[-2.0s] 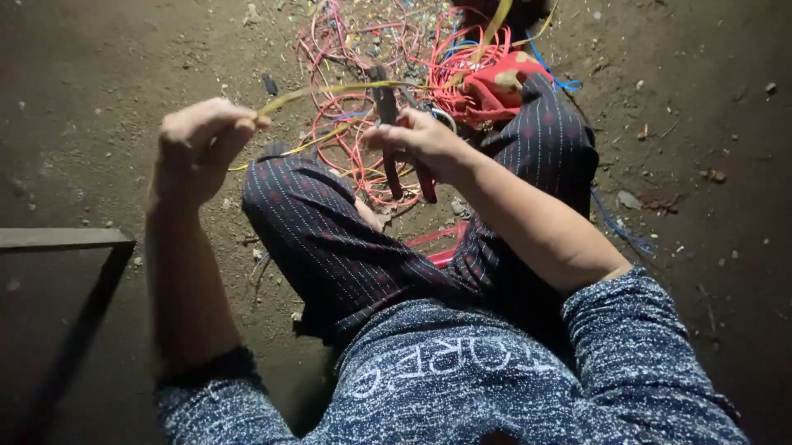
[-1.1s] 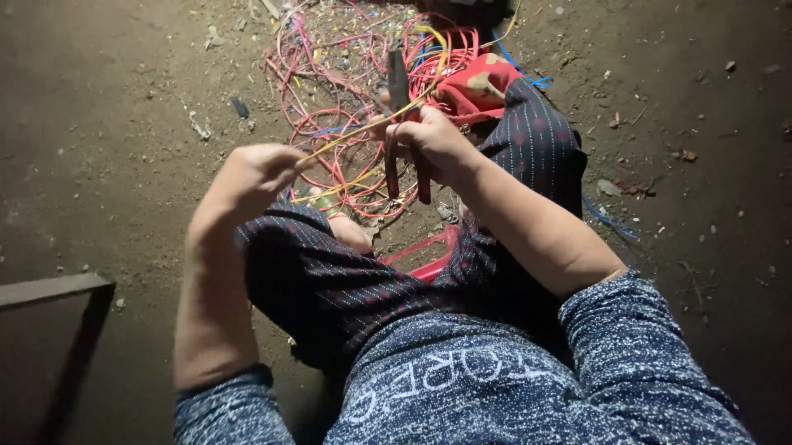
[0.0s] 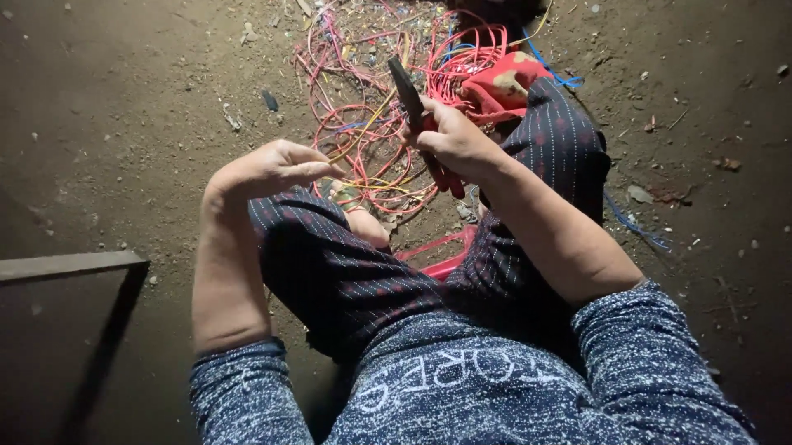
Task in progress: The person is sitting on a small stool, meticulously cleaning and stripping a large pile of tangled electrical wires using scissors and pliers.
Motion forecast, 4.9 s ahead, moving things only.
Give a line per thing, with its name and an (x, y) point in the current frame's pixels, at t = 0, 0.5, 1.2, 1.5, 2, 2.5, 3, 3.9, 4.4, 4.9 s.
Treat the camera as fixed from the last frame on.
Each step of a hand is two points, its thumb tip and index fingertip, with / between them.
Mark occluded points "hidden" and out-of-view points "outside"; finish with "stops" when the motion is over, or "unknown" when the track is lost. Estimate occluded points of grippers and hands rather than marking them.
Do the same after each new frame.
yellow wire: (353, 141) (333, 140) (303, 149) (368, 109) (293, 134) (293, 150) (290, 152) (285, 158) (278, 160) (277, 155)
red-handled pliers: (420, 121) (404, 116) (372, 100) (366, 64) (362, 55) (395, 63) (375, 73) (372, 77) (360, 79) (313, 53)
left hand: (330, 172)/(342, 176) (306, 173)/(323, 175) (378, 122)/(383, 128) (358, 118)/(368, 126) (373, 112)/(375, 124) (379, 116)/(375, 133) (379, 119)/(381, 134) (391, 113)/(397, 111) (377, 116)/(386, 122) (367, 120)/(377, 127)
right hand: (408, 138)/(398, 122) (417, 153)/(396, 135) (414, 153)/(397, 99) (429, 142)/(411, 88) (434, 145)/(412, 91) (461, 132)/(445, 72) (439, 140)/(425, 95) (447, 142)/(426, 82) (431, 147)/(417, 96) (418, 156)/(404, 150)

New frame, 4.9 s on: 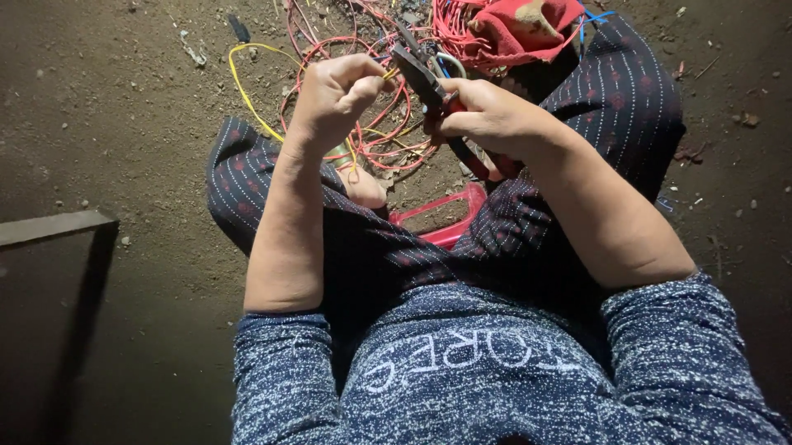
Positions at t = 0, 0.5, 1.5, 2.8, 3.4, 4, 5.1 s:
yellow wire: (264, 126) (259, 129) (229, 101) outside (233, 8) (233, 86) (260, 114)
red-handled pliers: (436, 105) (431, 74) (404, 100) (397, 112) stops
large scissors with grey-green handles: (432, 58) (432, 58) (432, 58) (413, 14) (415, 21) (396, 61) outside
left hand: (378, 80)/(390, 90) (382, 79)/(393, 87) (309, 26)/(314, 12) (335, 25)/(339, 14) (335, 29)/(328, 17) (340, 21)/(340, 11) (362, 30)/(363, 30)
right hand: (440, 129)/(422, 120) (455, 111)/(421, 55) (401, 110)/(410, 110) (438, 59)/(433, 41) (434, 62)/(433, 48) (383, 90)/(425, 69) (398, 31)/outside

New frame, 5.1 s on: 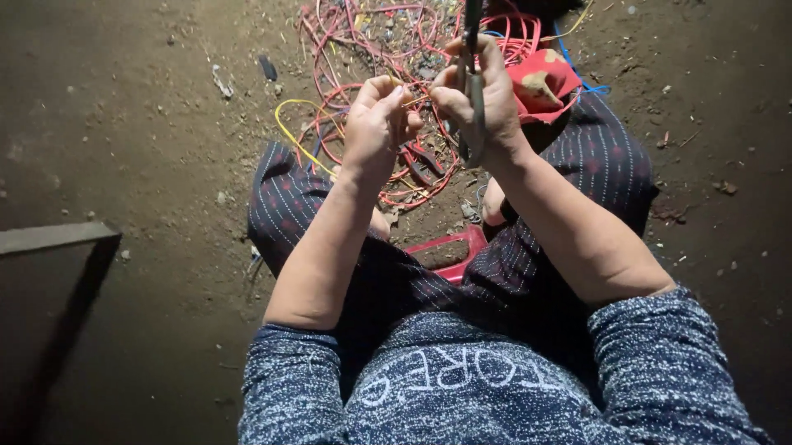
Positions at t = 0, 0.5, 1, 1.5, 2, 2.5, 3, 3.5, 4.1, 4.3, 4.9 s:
yellow wire: (303, 150) (304, 148) (287, 167) (286, 168) (284, 167) (284, 161) (282, 161) (285, 158) (287, 158) (288, 160) (301, 154)
large scissors with grey-green handles: (470, 74) (476, 72) (387, 154) (362, 150) (367, 130) (404, 123) (402, 125) (410, 126) (400, 117) (395, 118) (411, 108)
left hand: (400, 87)/(399, 86) (423, 107)/(421, 104) (353, 86)/(357, 65) (345, 89)/(345, 66) (354, 81)/(352, 67) (357, 89)/(355, 81) (357, 91)/(354, 93) (348, 87)/(354, 78) (334, 90)/(340, 72) (334, 94)/(337, 75) (389, 124)/(406, 103)
right hand: (433, 92)/(452, 54) (448, 89)/(466, 53) (407, 161)/(428, 99) (423, 150)/(422, 96) (411, 140)/(399, 96) (414, 145)/(403, 98) (410, 144)/(401, 97) (411, 153)/(398, 97) (410, 143)/(393, 102) (407, 147)/(394, 102) (419, 122)/(410, 84)

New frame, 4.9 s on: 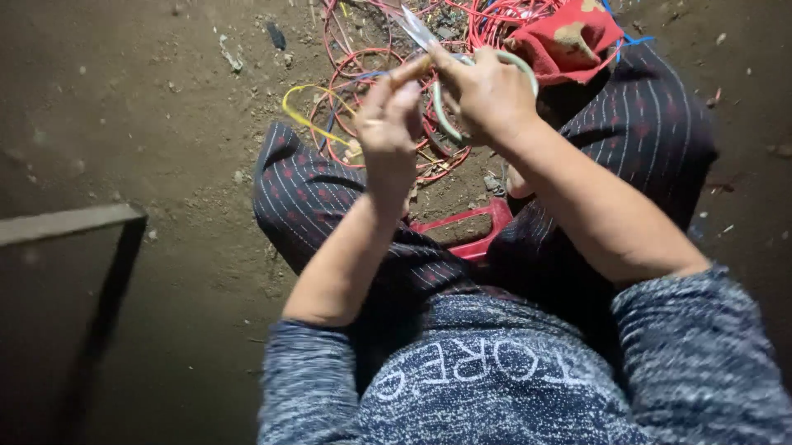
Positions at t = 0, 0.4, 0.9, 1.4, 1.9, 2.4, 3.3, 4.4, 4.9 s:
yellow wire: (312, 127) (296, 150) (302, 148) (302, 148) (300, 145) (298, 146) (303, 148) (301, 141) (318, 133)
large scissors with grey-green handles: (443, 58) (406, 73) (407, 94) (406, 87) (427, 76) (413, 84) (409, 82) (414, 88) (445, 48)
left hand: (408, 89)/(426, 63) (332, 64)/(340, 41) (343, 63)/(350, 44) (351, 69)/(361, 60) (347, 61)/(361, 39) (342, 59)/(347, 40) (354, 69)/(355, 54) (345, 73)/(350, 50) (407, 117)/(431, 117)
right hand: (440, 86)/(429, 43) (424, 110)/(406, 61) (417, 121)/(399, 83) (412, 113)/(394, 75) (430, 111)/(417, 52) (413, 110)/(400, 69) (413, 106)/(398, 68) (419, 111)/(402, 76) (450, 63)/(436, 11)

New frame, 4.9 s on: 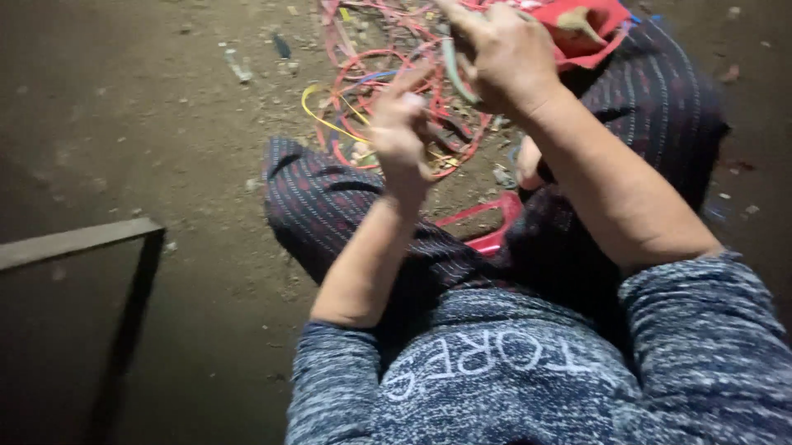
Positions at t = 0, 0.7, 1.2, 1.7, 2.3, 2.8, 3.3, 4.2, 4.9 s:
yellow wire: (325, 124) (304, 136) (309, 139) (304, 139) (305, 141) (315, 116) (300, 143) (304, 142) (312, 139)
large scissors with grey-green handles: (450, 35) (420, 77) (418, 77) (429, 48) (420, 76) (450, 23) (417, 85) (419, 76) (468, 53)
left hand: (413, 105)/(437, 105) (351, 69)/(353, 42) (360, 75)/(357, 52) (343, 76)/(355, 44) (353, 79)/(353, 49) (369, 83)/(384, 47) (337, 72)/(338, 43) (346, 79)/(355, 55) (414, 86)/(426, 72)
right hand: (455, 51)/outside (431, 109)/(411, 70) (424, 103)/(406, 62) (435, 81)/(419, 35) (438, 106)/(413, 69) (453, 50)/outside (435, 118)/(408, 79) (426, 101)/(403, 64) (438, 56)/(452, 14)

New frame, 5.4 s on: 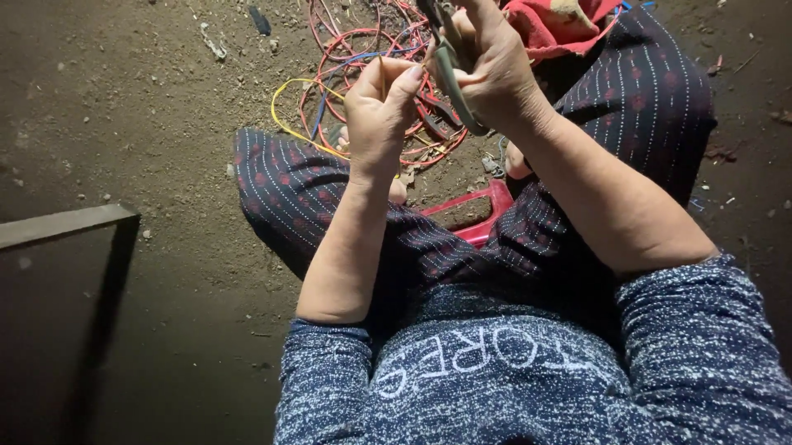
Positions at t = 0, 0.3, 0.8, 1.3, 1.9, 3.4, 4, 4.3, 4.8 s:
large scissors with grey-green handles: (443, 47) (444, 54) (443, 40) (408, 75) (405, 75) (436, 29) (407, 72) stops
left hand: (418, 69)/(418, 77) (416, 66)/(417, 80) (355, 56)/(363, 48) (331, 55)/(337, 37) (336, 60)/(338, 41) (329, 64)/(335, 37) (325, 58)/(331, 36) (329, 62)/(329, 41) (333, 63)/(332, 43)
right hand: (429, 52)/outside (429, 60)/(434, 3) (434, 63)/(450, 1) (420, 107)/(403, 57) (416, 105)/(397, 56) (431, 56)/(426, 1) (410, 127)/(396, 45) (408, 111)/(393, 45) (405, 110)/(393, 46)

